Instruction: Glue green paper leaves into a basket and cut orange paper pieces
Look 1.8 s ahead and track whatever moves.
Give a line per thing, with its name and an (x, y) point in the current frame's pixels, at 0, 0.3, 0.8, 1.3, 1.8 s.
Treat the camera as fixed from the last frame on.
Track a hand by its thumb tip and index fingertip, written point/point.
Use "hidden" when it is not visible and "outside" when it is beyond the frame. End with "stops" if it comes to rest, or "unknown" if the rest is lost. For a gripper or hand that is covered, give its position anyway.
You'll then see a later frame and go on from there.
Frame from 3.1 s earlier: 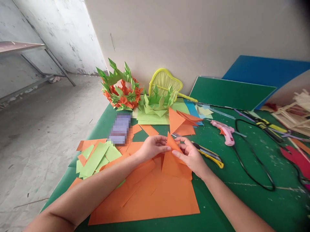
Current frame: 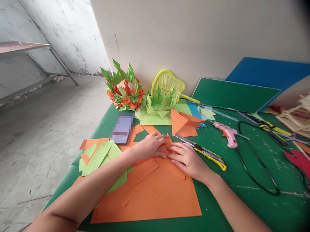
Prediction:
left hand: (167, 159)/(166, 146) (167, 147)/(165, 146) (165, 146)/(165, 144) (164, 151)/(166, 144) (164, 159)/(167, 145)

